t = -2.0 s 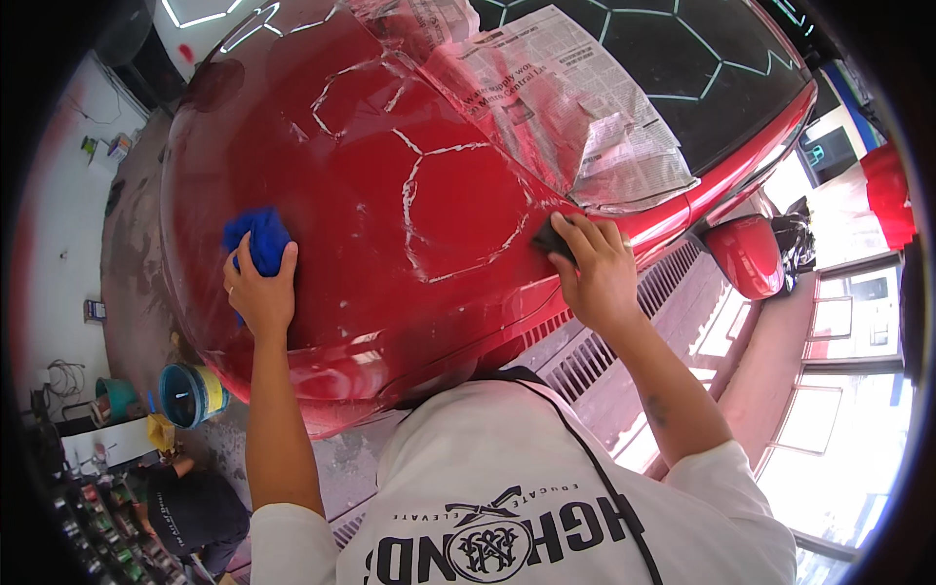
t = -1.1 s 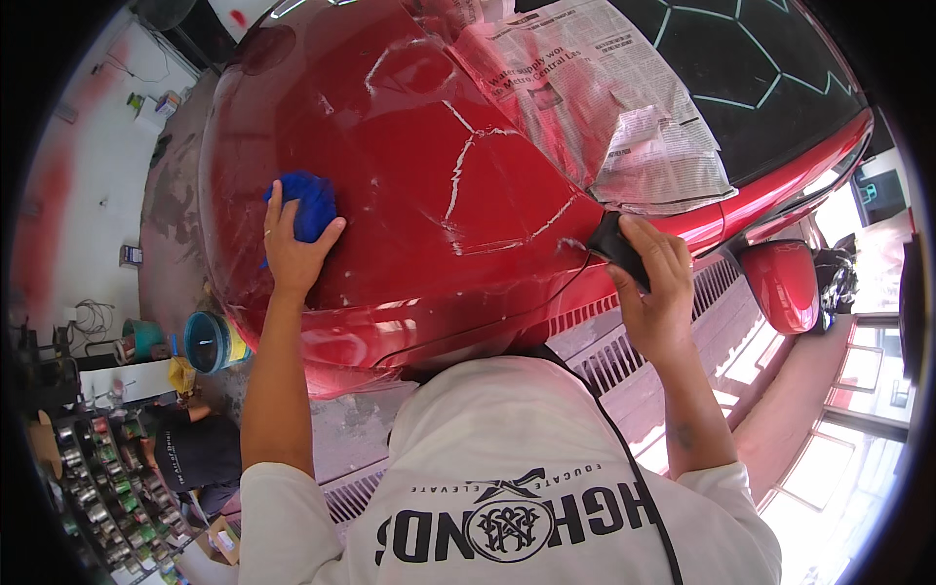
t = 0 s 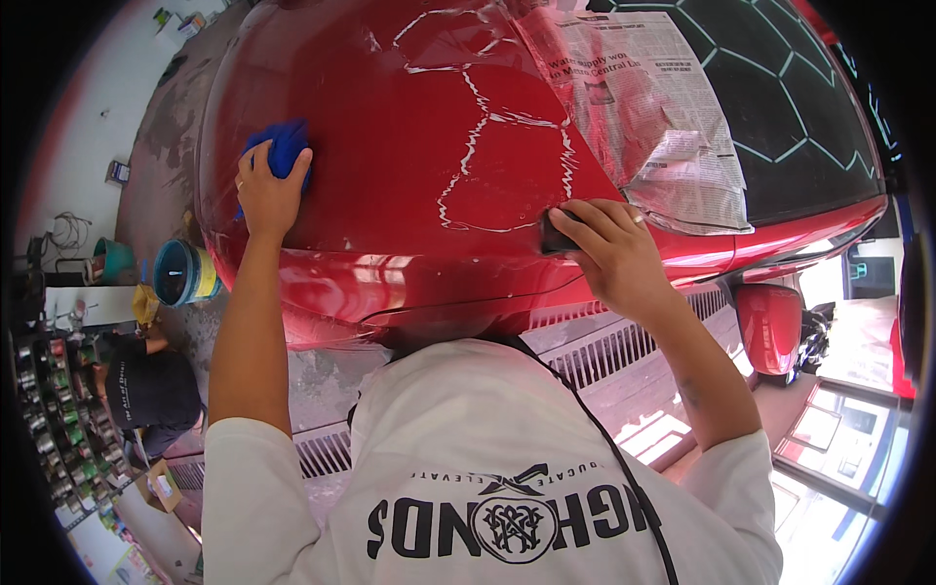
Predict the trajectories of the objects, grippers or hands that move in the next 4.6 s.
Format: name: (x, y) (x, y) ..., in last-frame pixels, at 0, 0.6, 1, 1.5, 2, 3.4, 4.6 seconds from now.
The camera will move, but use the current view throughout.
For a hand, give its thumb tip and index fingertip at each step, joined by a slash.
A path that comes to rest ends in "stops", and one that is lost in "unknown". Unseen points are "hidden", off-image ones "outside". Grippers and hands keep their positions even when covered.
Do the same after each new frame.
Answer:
black sanding block: (560, 230) (438, 182) (447, 147) (479, 126) (498, 122) (509, 125) (536, 104)
dark sandpaper sheet: (557, 230) (436, 182) (445, 148) (476, 127) (495, 123) (506, 124) (533, 104)
right hand: (562, 246)/(545, 203) (476, 206)/(445, 170) (477, 172)/(452, 137) (500, 152)/(485, 114) (510, 151)/(501, 115) (520, 151)/(518, 113) (542, 126)/(548, 91)

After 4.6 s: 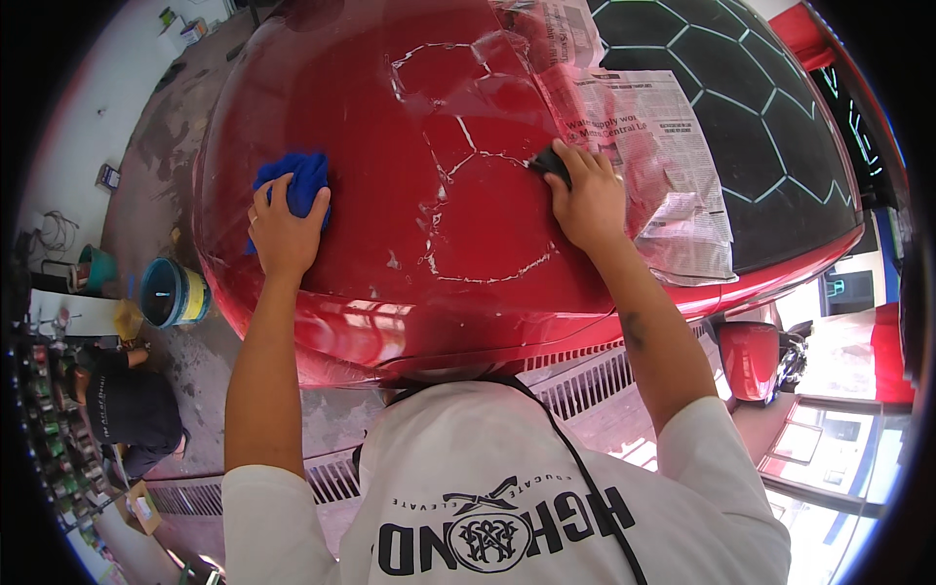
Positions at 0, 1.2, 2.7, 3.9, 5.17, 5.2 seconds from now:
black sanding block: (551, 162) (485, 242) (512, 300) (609, 278) (571, 197) (580, 220)
dark sandpaper sheet: (548, 162) (482, 243) (509, 300) (609, 276) (568, 196) (577, 220)
right hand: (555, 183)/(563, 150) (508, 268)/(494, 225) (510, 318)/(499, 282) (593, 288)/(629, 274) (556, 197)/(566, 160) (568, 219)/(577, 180)

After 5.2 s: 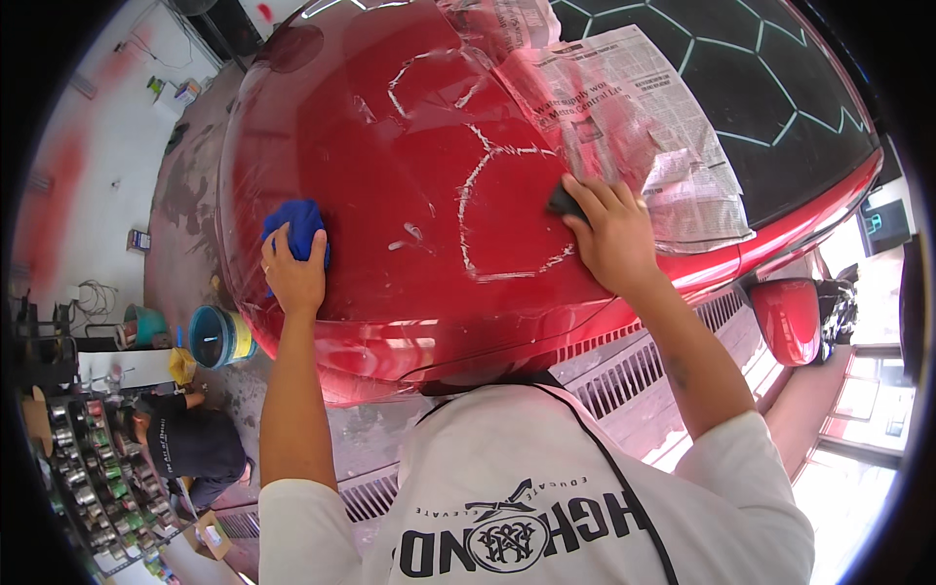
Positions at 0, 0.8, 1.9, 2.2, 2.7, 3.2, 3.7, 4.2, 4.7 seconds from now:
blue microfiber cloth: (297, 228) (300, 222) (309, 219) (494, 192) (459, 190) (392, 182) (455, 233) (330, 183) (472, 127)
black sanding block: (567, 200) (478, 158) (652, 269) (669, 286) (657, 284) (671, 325) (577, 285) (621, 333) (622, 326)
dark sandpaper sheet: (565, 200) (475, 157) (651, 266) (670, 282) (656, 280) (670, 322) (574, 281) (619, 330) (622, 322)
left hand: (318, 232)/(284, 223) (326, 223)/(292, 214) (351, 222)/(314, 200) (550, 228)/(516, 176) (500, 232)/(458, 176) (458, 199)/(393, 158) (482, 273)/(452, 229) (373, 195)/(328, 163) (502, 167)/(487, 104)
right hand: (556, 202)/(554, 160) (493, 177)/(482, 142) (641, 286)/(661, 241) (669, 289)/(680, 246) (649, 289)/(666, 246) (657, 329)/(680, 292) (566, 298)/(588, 252) (612, 337)/(633, 307) (649, 318)/(628, 304)

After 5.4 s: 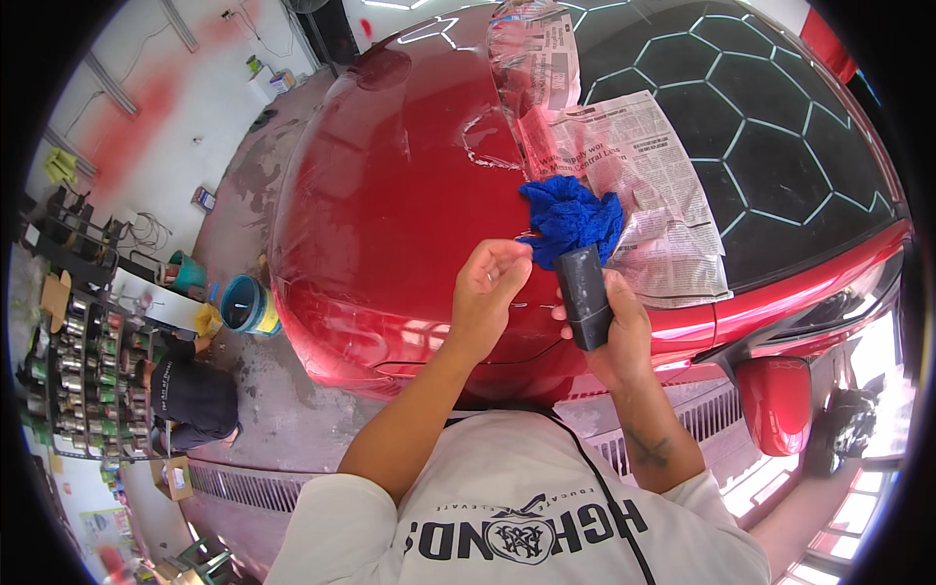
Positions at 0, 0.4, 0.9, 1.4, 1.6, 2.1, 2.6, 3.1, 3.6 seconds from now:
black sanding block: (584, 297) (558, 307) (578, 253) (472, 275) (510, 259) (456, 345) (477, 336) (463, 283) (472, 298)
dark sandpaper sheet: (582, 292) (540, 270) (480, 259) (454, 253) (422, 240) (420, 288) (437, 315) (443, 291) (451, 307)
left hand: (530, 263)/(523, 237) (533, 284)/(515, 259) (469, 268)/(468, 262) (426, 267)/(454, 243) (417, 259)/(430, 234) (405, 257)/(418, 272) (419, 302)/(444, 262) (418, 276)/(441, 251) (427, 293)/(451, 264)
right hand: (615, 274)/(582, 273) (562, 283)/(563, 269) (564, 262)/(578, 238) (488, 297)/(484, 247) (489, 307)/(503, 247) (478, 354)/(455, 334) (511, 350)/(473, 316) (468, 313)/(462, 260) (475, 325)/(462, 275)

